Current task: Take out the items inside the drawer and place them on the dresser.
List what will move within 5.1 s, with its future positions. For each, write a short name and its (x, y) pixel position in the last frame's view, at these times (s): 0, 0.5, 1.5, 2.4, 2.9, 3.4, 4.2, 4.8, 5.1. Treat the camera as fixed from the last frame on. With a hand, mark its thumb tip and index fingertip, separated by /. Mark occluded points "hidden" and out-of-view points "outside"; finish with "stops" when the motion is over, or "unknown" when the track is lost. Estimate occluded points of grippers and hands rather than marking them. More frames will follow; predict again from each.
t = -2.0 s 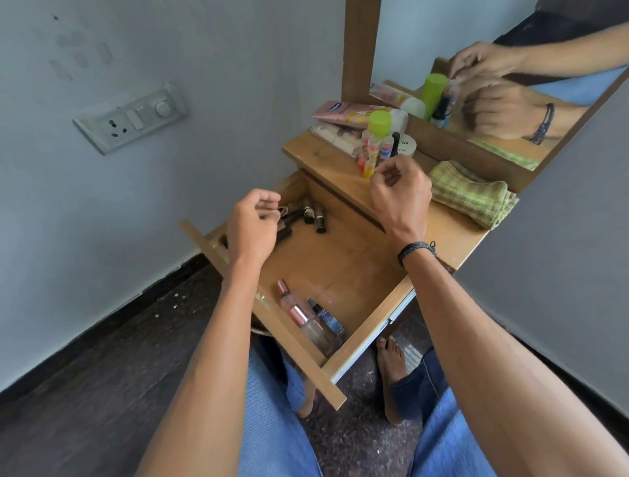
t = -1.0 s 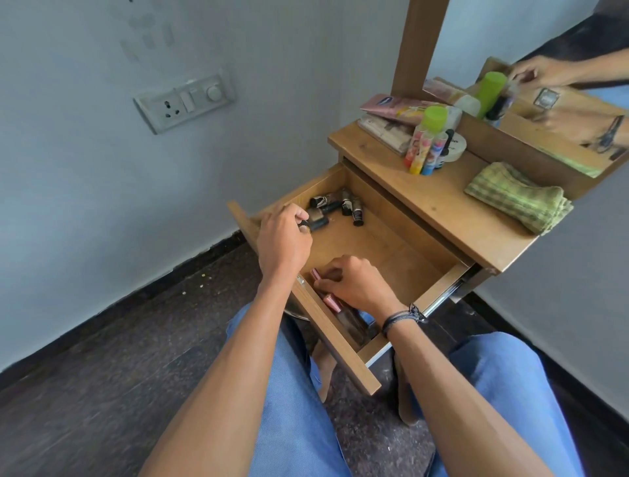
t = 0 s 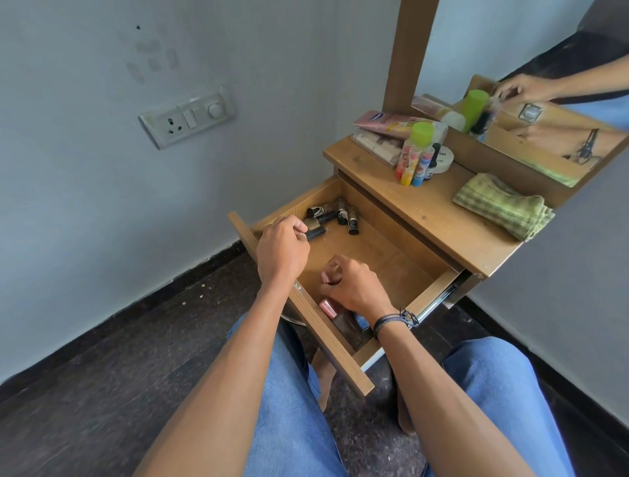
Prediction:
clear perfume bottle with pink cap: (339, 321) (331, 314) (340, 318) (343, 321) (350, 314) (420, 234) (438, 181) stops
pink perfume bottle: (331, 278) (332, 283) (332, 283) (332, 289) (334, 303) (339, 315) (343, 306) (399, 182) (426, 168)
left hand: (297, 232)/(304, 228) (315, 236)/(313, 232) (328, 250)/(319, 244) (344, 283)/(331, 268) (343, 289)/(335, 277) (361, 294)/(332, 271) (354, 304)/(341, 266) (396, 202)/(376, 157) (426, 189)/(406, 147)
right hand: (320, 286)/(325, 271) (330, 310)/(329, 297) (341, 342)/(335, 313) (348, 348)/(336, 326) (350, 335)/(345, 313) (414, 237)/(418, 221) (428, 200)/(443, 175) stops

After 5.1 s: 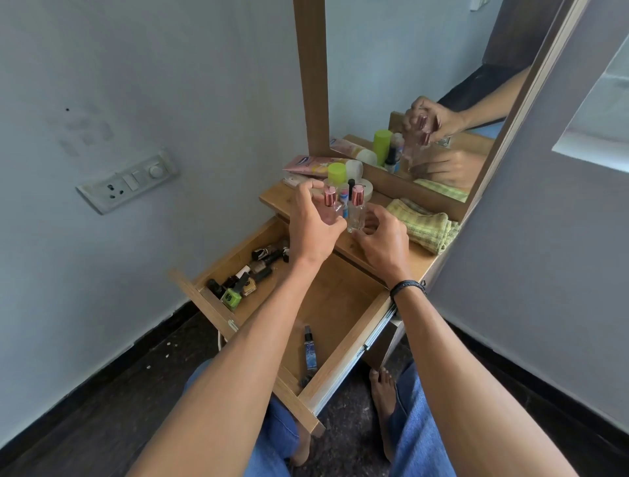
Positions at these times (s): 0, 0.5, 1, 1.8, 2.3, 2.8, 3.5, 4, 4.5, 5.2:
small blue spray bottle: (310, 350) (310, 350) (310, 350) (301, 339) (303, 257) (356, 230) (356, 230) (357, 228) (355, 225) (351, 223)
small peach bottle with black cap: (305, 381) (305, 381) (305, 381) hidden hidden hidden (395, 232) (367, 226) (365, 227) (362, 223)
left hand: (345, 222)/(320, 188) (337, 224)/(325, 193) (320, 238)/(316, 220) (311, 332)/(302, 307) (308, 256)/(300, 235) (359, 236)/(351, 220) (338, 242)/(320, 210) (353, 243)/(331, 213) (353, 239)/(331, 214) (303, 259)/(299, 234)
right hand: (356, 232)/(364, 208) (361, 233)/(360, 208) (357, 230)/(363, 210) (361, 233)/(369, 243) (299, 371)/(315, 379) (309, 368)/(306, 366) (392, 246)/(388, 224) (366, 234)/(369, 221) (362, 238)/(370, 218) (369, 238)/(368, 239)

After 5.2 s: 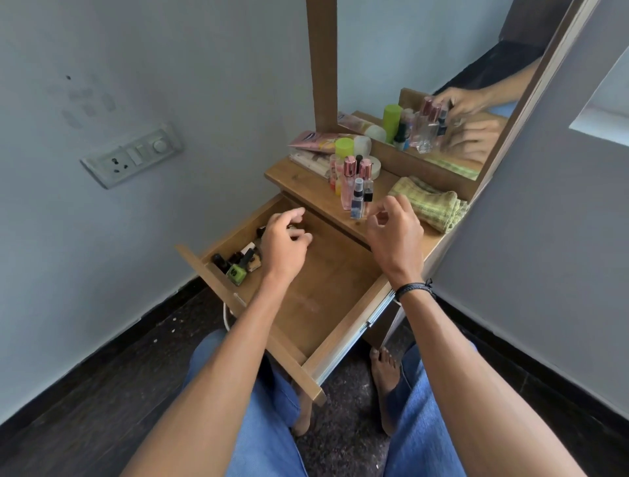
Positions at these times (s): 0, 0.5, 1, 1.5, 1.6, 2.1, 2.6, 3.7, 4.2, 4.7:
green nail polish: (238, 272) hidden hidden hidden hidden (252, 264) (255, 271) (273, 249) (290, 164) (290, 166)
orange nail polish: (255, 263) (255, 263) (255, 263) (255, 260) (255, 260) (269, 258) (288, 268) (285, 250) (300, 163) (300, 169)
left hand: (307, 236)/(304, 210) (242, 267)/(237, 250) (241, 269)/(237, 261) (247, 267)/(240, 261) (247, 266)/(240, 261) (258, 259)/(248, 248) (261, 268)/(254, 248) (237, 264)/(244, 252) (230, 263)/(233, 261) (227, 262)/(233, 260)
right hand: (374, 215)/(374, 216) (317, 245)/(313, 247) (257, 267)/(265, 258) (264, 254)/(262, 252) (263, 256)/(263, 254) (276, 242)/(281, 235) (280, 276)/(285, 257) (272, 258)/(279, 248) (290, 176)/(299, 168) (295, 184)/(309, 159)

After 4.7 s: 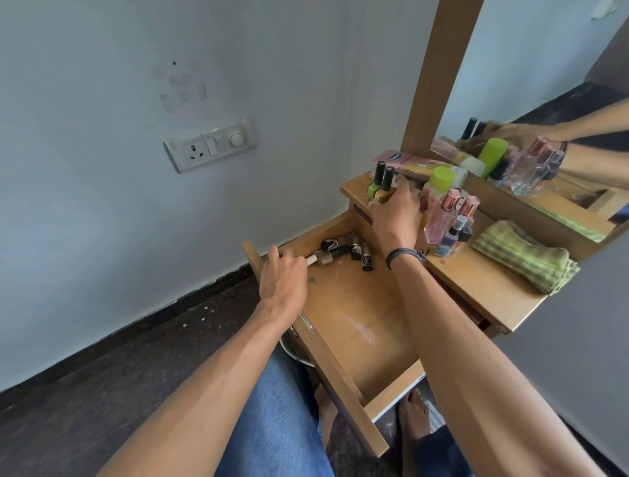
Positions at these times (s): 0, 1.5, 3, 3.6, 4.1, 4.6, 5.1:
small clear vial with dark cap: (367, 259) (369, 272) (467, 253) stops
small yellowish vial with dark cap: (356, 250) hidden (481, 295) (501, 273) (500, 265) (483, 261) (485, 261)
right hand: (377, 205)/(396, 181) (362, 273)/(365, 271) (456, 267)/(461, 261) (468, 269)/(496, 256) (476, 277)/(482, 260) (466, 278)/(492, 252) (491, 284)/(514, 265)

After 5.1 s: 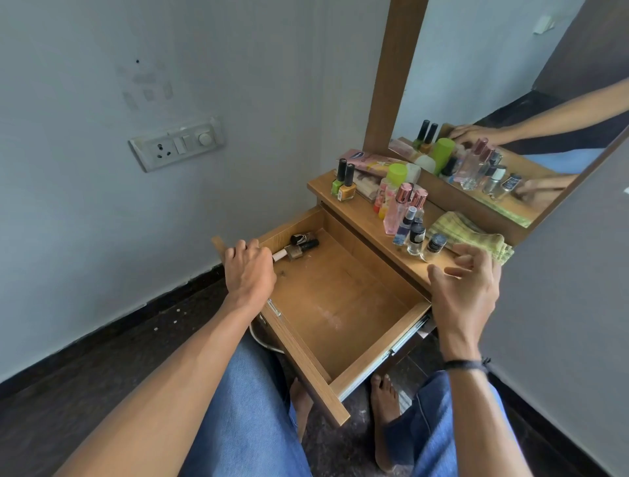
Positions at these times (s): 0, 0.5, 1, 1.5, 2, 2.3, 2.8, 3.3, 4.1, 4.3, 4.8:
small brownish vial with dark cap: (300, 238) (300, 238) (300, 238) (302, 244) (313, 232) (332, 216) (350, 202) (357, 193) stops
gold nail polish with black cap: (299, 250) (299, 250) (287, 256) (295, 264) (295, 264) (295, 264) (295, 264) (295, 264) (297, 271) (317, 278) (388, 277)
left hand: (264, 265)/(265, 258) (265, 265)/(264, 259) (263, 264)/(268, 259) (266, 262)/(268, 258) (263, 265)/(264, 263) (260, 267)/(266, 263) (261, 265)/(265, 263) (261, 266)/(264, 264) (267, 265)/(270, 259) (267, 268)/(269, 262) (272, 277)/(272, 278)
right hand: (438, 266)/(456, 249) (298, 257)/(306, 255) (289, 250)/(303, 245) (291, 248)/(313, 232) (300, 228)/(308, 226) (342, 207)/(334, 210) (341, 204)/(348, 204) (355, 208)/(370, 193) (295, 280)/(296, 266) (310, 287)/(312, 273) (372, 284)/(383, 264)

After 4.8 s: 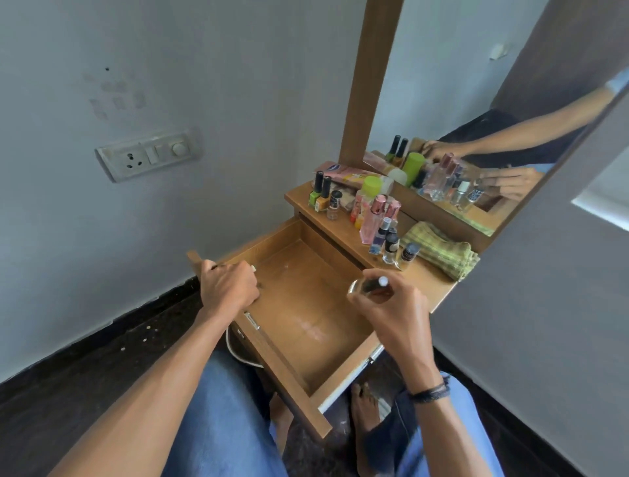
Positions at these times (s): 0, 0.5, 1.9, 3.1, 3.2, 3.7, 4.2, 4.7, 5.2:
gold nail polish with black cap: (367, 286) (429, 272) stops
dark red nail polish with black cap: hidden (304, 265) (410, 268) stops
dark nail polish with white cap: hidden (237, 279) (237, 279) hidden hidden (337, 215) (348, 213) (357, 216) (358, 217)
left hand: (250, 289)/(250, 290) (315, 274)/(312, 267) (398, 276)/(395, 258) (245, 273)/(250, 275) (257, 275)/(257, 274) (339, 215)/(336, 211) (351, 216)/(344, 208) (354, 230)/(350, 216) (289, 298)/(286, 289)
right hand: (351, 294)/(362, 274) (416, 279)/(432, 262) (415, 287)/(430, 260) (342, 306)/(341, 307) (341, 307)/(340, 309) stops

